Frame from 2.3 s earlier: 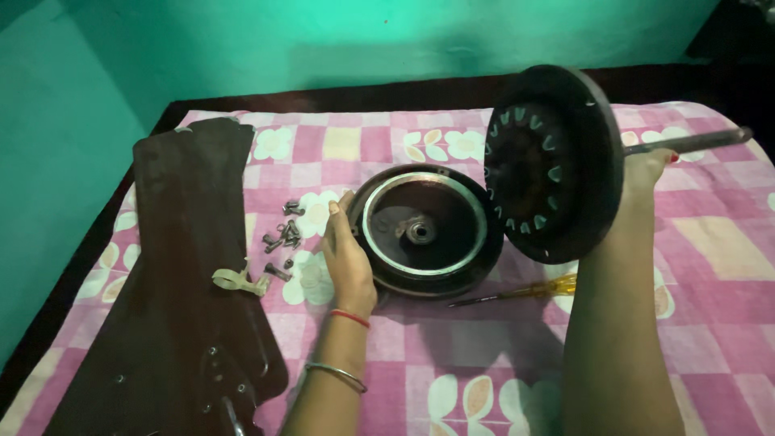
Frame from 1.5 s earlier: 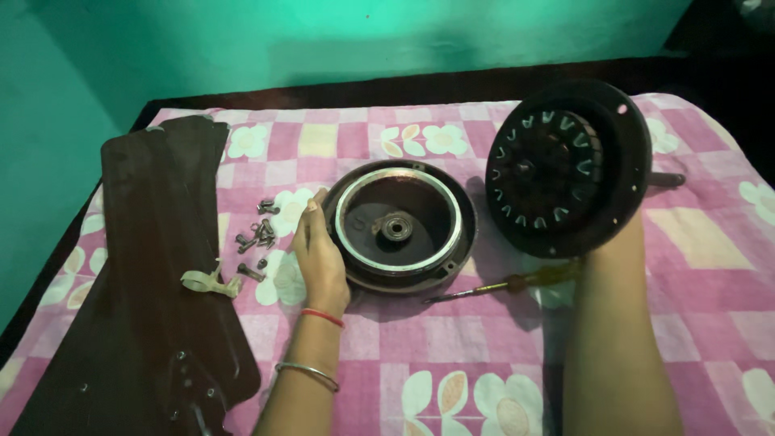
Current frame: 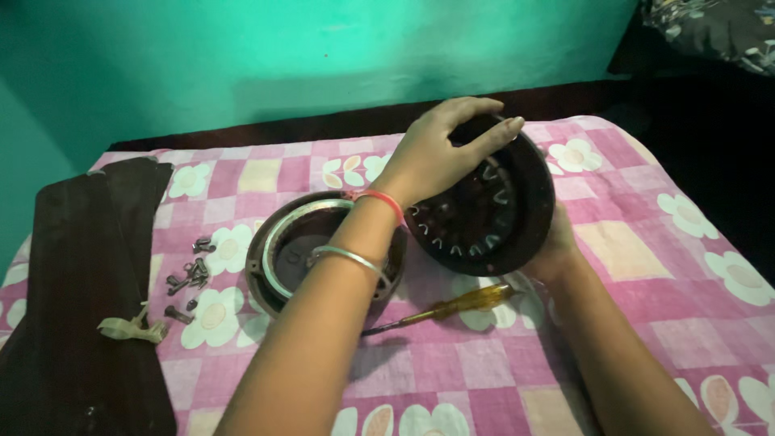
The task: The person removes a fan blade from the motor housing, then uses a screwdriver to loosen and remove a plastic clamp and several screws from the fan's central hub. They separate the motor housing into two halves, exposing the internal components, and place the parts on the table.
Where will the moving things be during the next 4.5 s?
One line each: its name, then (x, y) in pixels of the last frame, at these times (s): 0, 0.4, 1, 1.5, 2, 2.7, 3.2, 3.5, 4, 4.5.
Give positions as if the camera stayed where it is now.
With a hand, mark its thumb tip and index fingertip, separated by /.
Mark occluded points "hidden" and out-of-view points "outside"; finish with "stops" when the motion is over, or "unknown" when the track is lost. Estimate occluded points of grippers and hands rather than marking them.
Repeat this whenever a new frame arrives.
black motor housing half with stator and shaft: (480, 196) (479, 183) (472, 187) (459, 191) stops
left hand: (518, 129)/(498, 108) (476, 171)/(436, 104) (478, 258)/(497, 163) (460, 248)/(484, 180) (485, 251)/(419, 144) (463, 241)/(488, 177) (460, 232)/(498, 184) (478, 185)/(372, 156) (483, 270)/(485, 181) (487, 192)/(360, 139)
right hand: (527, 177)/(495, 169) (597, 132)/(519, 135) (535, 133)/(504, 124) (505, 144)/(480, 135) stops

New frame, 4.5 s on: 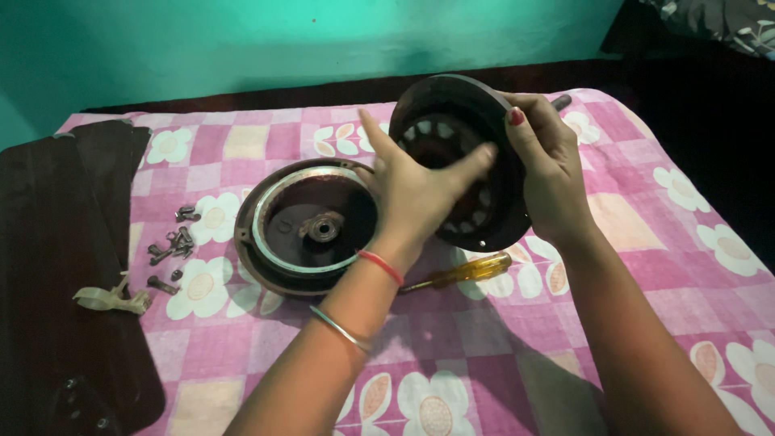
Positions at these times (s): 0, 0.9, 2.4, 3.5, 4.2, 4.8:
black motor housing half with stator and shaft: (461, 163) (484, 163) stops
brown motor housing cover with silver rotor ring: (316, 226) (324, 225) (318, 228) (296, 268) (322, 245) (321, 252)
left hand: (493, 161)/(358, 104) (325, 213)/(295, 179) (251, 230)/(270, 222) (171, 206)/(233, 206) (235, 214)/(278, 207) (241, 229)/(268, 224)
right hand: (513, 109)/(488, 102) (556, 106)/(531, 97) (392, 200)/(382, 209) (422, 162)/(387, 167) (403, 163)/(387, 177) (386, 199)/(372, 209)

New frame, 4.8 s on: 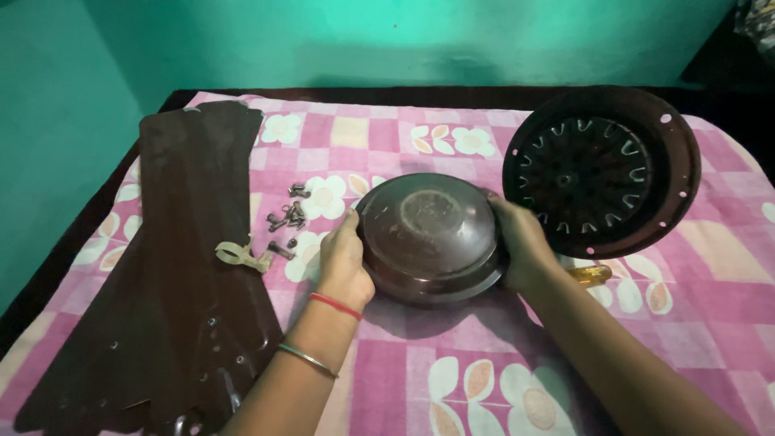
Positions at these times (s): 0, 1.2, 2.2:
left hand: (349, 210)/(370, 209) (308, 201)/(359, 201) (352, 205)/(368, 202)
right hand: (492, 196)/(475, 203) (364, 231)/(350, 201) (467, 176)/(489, 216)

